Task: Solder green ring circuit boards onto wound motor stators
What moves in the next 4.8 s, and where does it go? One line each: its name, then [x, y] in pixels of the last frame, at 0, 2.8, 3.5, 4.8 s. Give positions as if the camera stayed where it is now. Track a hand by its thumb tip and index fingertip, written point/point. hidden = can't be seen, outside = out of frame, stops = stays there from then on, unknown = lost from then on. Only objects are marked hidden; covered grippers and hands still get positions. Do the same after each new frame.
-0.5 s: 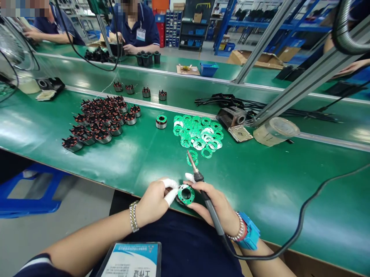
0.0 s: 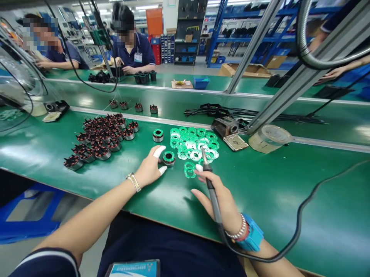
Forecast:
soldering iron: [212, 192] [271, 159] [199, 187] [203, 219]
stator with green board: [168, 159] [122, 115] stops
wound motor stator: [154, 110] [148, 102] [155, 183] [163, 205]
wound motor stator: [139, 108] [134, 110] [125, 147] [125, 147]
green ring circuit board: [190, 172] [190, 172] [189, 172] [184, 202]
left hand: [167, 169]/[168, 148] [140, 117]/[141, 115] [152, 186]/[156, 182] [172, 214]/[164, 193]
right hand: [193, 189]/[195, 174] [254, 151]/[261, 143] [193, 176]/[183, 173] [186, 209]/[185, 202]

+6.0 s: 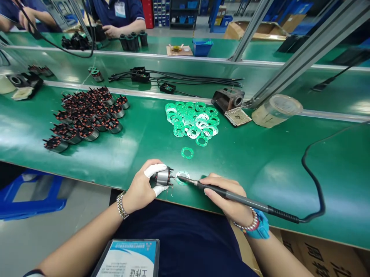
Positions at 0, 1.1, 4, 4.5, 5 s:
soldering iron: [228, 195] [226, 196] [299, 114] stops

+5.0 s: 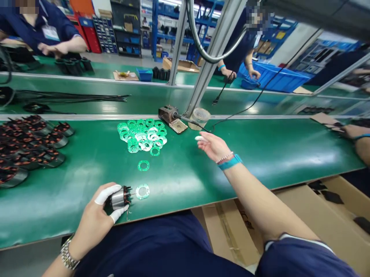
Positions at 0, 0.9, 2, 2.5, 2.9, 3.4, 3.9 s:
soldering iron: [195, 125] [197, 135] [131, 197] [120, 202] [117, 202] [115, 201] [118, 200]
wound motor stator: [120, 199] [121, 198] [128, 197] stops
green ring circuit board: [142, 192] [142, 192] [145, 193] [132, 194] [132, 195] [132, 193] [135, 195]
left hand: [124, 202]/[119, 187] [124, 202]/[123, 186] [136, 205]/[128, 185] [132, 205]/[127, 185] [131, 203]/[129, 186] [130, 202]/[129, 185] [116, 201]/[120, 200]
right hand: [199, 131]/[201, 134] [188, 127]/[196, 126] [140, 204]/[142, 181] [124, 203]/[125, 181] [122, 206]/[123, 186] [123, 202]/[123, 187] [126, 207]/[123, 189]

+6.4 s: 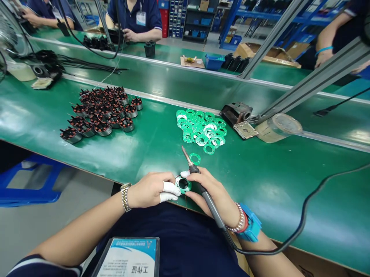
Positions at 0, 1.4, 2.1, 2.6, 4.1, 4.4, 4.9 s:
soldering iron: [208, 200] [194, 195] [191, 197] [223, 204] [204, 197] [200, 199] [190, 202]
green ring circuit board: [183, 184] [179, 185] [179, 187] [182, 184] [185, 185] [181, 193] [179, 193]
left hand: [176, 196]/[179, 197] [179, 179]/[173, 182] [178, 180]/[172, 182] [176, 181]/[173, 182] [178, 195]/[178, 194] [181, 190]/[172, 191] [176, 184]/[172, 188]
right hand: [188, 188]/[185, 178] [183, 180]/[174, 178] [181, 182]/[172, 179] [203, 192]/[198, 181] [183, 194]/[185, 177] [183, 187]/[178, 182] [181, 185]/[172, 184]

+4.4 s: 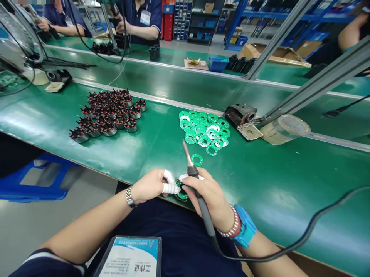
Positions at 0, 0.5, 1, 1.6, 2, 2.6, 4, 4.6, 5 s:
soldering iron: [201, 199] [191, 201] [231, 218] [225, 231] [228, 220] [226, 231] [208, 203] [200, 199] [200, 198]
green ring circuit board: [183, 193] [180, 192] [182, 189] [182, 189] [182, 189] [182, 189] [183, 186] stops
left hand: [182, 190]/[174, 191] [177, 184]/[174, 188] [176, 183]/[173, 187] [176, 183]/[172, 186] [176, 183]/[173, 186] [176, 183]/[172, 188] [174, 184]/[172, 190] [167, 185]/[174, 182] [166, 184]/[172, 178]
right hand: [185, 186]/[180, 181] [182, 185]/[173, 184] [212, 203]/[202, 196] [203, 208]/[191, 205] [208, 205]/[200, 196] [204, 210]/[193, 207] [188, 198]/[189, 184] [184, 194]/[183, 181] [184, 193]/[183, 182]

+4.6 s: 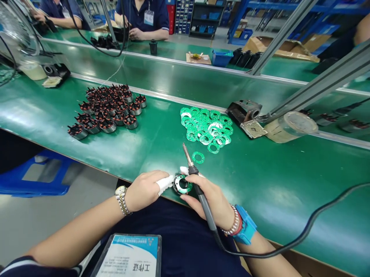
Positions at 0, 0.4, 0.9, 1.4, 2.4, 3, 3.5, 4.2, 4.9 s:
soldering iron: [202, 198] [201, 197] [201, 197] [204, 194] [209, 194] [207, 194] [207, 196] [207, 193] [202, 193]
left hand: [167, 183]/[174, 180] [167, 182]/[172, 176] [173, 182]/[176, 179] [173, 196]/[182, 189] [175, 179]/[179, 178] [176, 179]/[179, 179] [177, 197]/[184, 193] [169, 181]/[173, 179] [178, 189]/[178, 167]
right hand: [185, 192]/[184, 180] [185, 191]/[184, 180] [185, 192]/[183, 180] [186, 189]/[191, 174] [188, 191]/[192, 172] [187, 188]/[191, 171] [187, 189]/[194, 171] [187, 188]/[188, 172] [185, 187]/[192, 171]

